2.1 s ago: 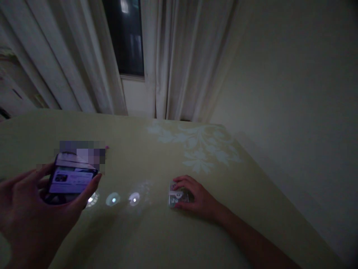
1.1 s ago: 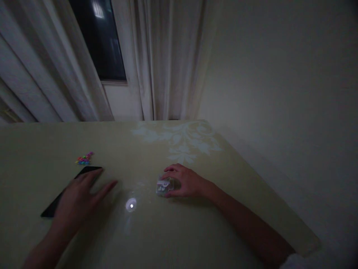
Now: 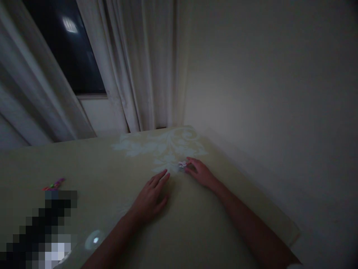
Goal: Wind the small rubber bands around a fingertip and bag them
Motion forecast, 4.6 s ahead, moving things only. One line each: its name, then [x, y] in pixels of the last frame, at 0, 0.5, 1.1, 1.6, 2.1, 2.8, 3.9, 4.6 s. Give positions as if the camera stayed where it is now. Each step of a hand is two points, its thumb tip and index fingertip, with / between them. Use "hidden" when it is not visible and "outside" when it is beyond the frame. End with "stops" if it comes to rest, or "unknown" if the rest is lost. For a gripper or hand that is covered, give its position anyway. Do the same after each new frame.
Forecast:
small clear plastic box: [183, 166] [191, 161] [191, 161] [191, 161] [178, 174] [152, 200] [152, 212] [144, 201]
small clear bag with white pieces: hidden hidden hidden hidden hidden hidden [155, 206] [181, 178]
left hand: [165, 194]/[169, 175] [118, 197]/[103, 191] [135, 190]/[132, 179] [156, 202]/[160, 201] [150, 199]/[154, 189] [152, 206]/[150, 183] [153, 219]/[149, 191] [140, 203]/[157, 189]
right hand: [184, 170]/[183, 165] [172, 183]/[168, 179] [137, 224]/[133, 213] [139, 227]/[135, 226] [182, 169]/[180, 157] [152, 211]/[148, 200] [157, 219]/[152, 190] [168, 189]/[160, 179]

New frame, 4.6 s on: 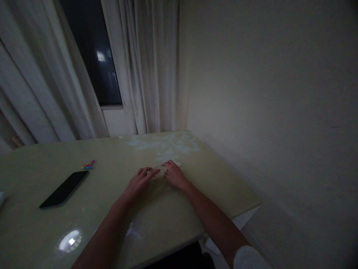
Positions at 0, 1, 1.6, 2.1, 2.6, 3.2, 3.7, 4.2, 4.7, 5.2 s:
small clear plastic box: [149, 173] [144, 180] [141, 174] stops
pile of small rubber bands: hidden [154, 183] [155, 178] [153, 183] [153, 178] [155, 180] [157, 182] [162, 184] [165, 181] [157, 178]
left hand: [146, 180]/[158, 171] [145, 180]/[144, 175] [155, 179]/[154, 175] [153, 185]/[153, 181] [154, 179]/[155, 175] [158, 182]/[157, 178] [152, 180]/[153, 174] [161, 185]/[159, 179] [164, 181]/[163, 176] [158, 179]/[159, 178]
right hand: [167, 173]/[162, 165] [158, 190]/[156, 174] [157, 179]/[154, 178] [156, 187]/[154, 178] [159, 178]/[153, 176] [157, 183]/[155, 182] [162, 178]/[156, 174] [180, 216]/[180, 207] [190, 223]/[189, 224] [162, 177]/[160, 178]

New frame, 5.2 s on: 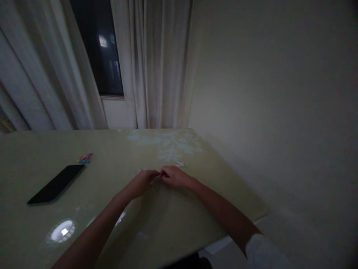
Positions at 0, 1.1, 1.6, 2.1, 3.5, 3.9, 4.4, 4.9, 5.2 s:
pile of small rubber bands: [158, 179] [159, 181] [159, 190] [160, 182] [156, 186] [160, 188] [157, 186] stops
left hand: [159, 179]/[159, 178] [149, 193]/[156, 183] [155, 192]/[160, 189] [148, 188]/[155, 180] [167, 212]/[168, 206] [156, 191]/[158, 184] [151, 183]/[156, 184] [142, 181]/[146, 178] [136, 180]/[138, 178]
right hand: [163, 178]/[161, 178] [164, 181]/[156, 174] [159, 190]/[156, 189] [166, 179]/[157, 174] [163, 188]/[157, 178] [160, 192]/[155, 181] [160, 184]/[156, 184] [171, 177]/[164, 177] [171, 177]/[165, 176]

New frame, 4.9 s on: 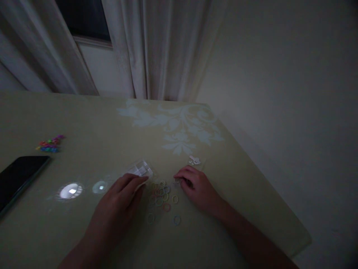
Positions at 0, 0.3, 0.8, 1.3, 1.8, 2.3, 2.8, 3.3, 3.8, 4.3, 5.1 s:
small clear plastic box: [140, 170] [137, 171] [132, 171] stops
pale blue rubber bands: hidden hidden hidden hidden [155, 193] [152, 191] [153, 194] [156, 193] [159, 205] [157, 205] [156, 199]
left hand: [141, 188]/[147, 180] [132, 183]/[136, 176] [152, 196]/[157, 194] [152, 194]/[158, 190] [151, 196]/[158, 191] [149, 193]/[148, 192] [151, 194]/[148, 198] [150, 193]/[158, 189] [160, 201]/[154, 209] [158, 201]/[158, 205] [155, 197]/[159, 195]
right hand: [182, 180]/[173, 179] [182, 178]/[174, 177] [163, 194]/[163, 194] [167, 191]/[167, 191] [167, 193]/[166, 191] [170, 197]/[169, 195] [172, 187]/[172, 189] [173, 184]/[173, 186] [169, 189]/[170, 188] [171, 185]/[170, 187] [172, 186]/[170, 187]

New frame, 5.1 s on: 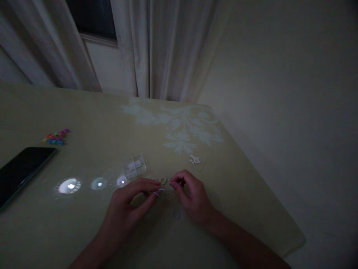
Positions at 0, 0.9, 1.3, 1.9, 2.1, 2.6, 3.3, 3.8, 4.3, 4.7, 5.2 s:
pale blue rubber bands: [157, 194] [152, 199] [159, 208] [140, 184] [143, 185] [147, 192] [130, 175] [141, 185] [144, 186] [139, 182] [143, 186]
left hand: [156, 192]/[160, 190] [153, 195]/[155, 196] [162, 206]/[167, 201] [144, 181]/[144, 178] [147, 183]/[147, 181] [149, 188]/[147, 189] [134, 173]/[135, 167] [143, 182]/[145, 181] [144, 184]/[146, 181] [142, 180]/[142, 177] [143, 183]/[146, 181]
right hand: [172, 183]/[171, 184] [170, 210]/[171, 208] [162, 207]/[166, 203] [150, 206]/[152, 202] [154, 202]/[154, 201] [153, 187]/[155, 188] [147, 184]/[147, 183] [151, 179]/[153, 178] [145, 182]/[148, 180] [163, 191]/[165, 190] [166, 199]/[167, 197]

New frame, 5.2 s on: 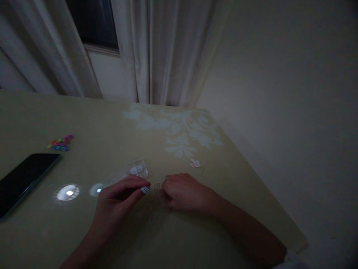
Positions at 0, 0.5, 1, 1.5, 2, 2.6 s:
pale blue rubber bands: [145, 190] [155, 198] [144, 187] [147, 191] [151, 195] hidden
left hand: [145, 187]/[149, 185] [152, 195]/[157, 190] [145, 186]/[146, 183] [144, 188]/[149, 186] [151, 191]/[155, 189] [120, 184]/[137, 173]
right hand: [168, 204]/[169, 201] [158, 198]/[159, 192] [155, 219]/[160, 215] [158, 217]/[162, 212] [153, 195]/[155, 192] [172, 172]/[170, 171]

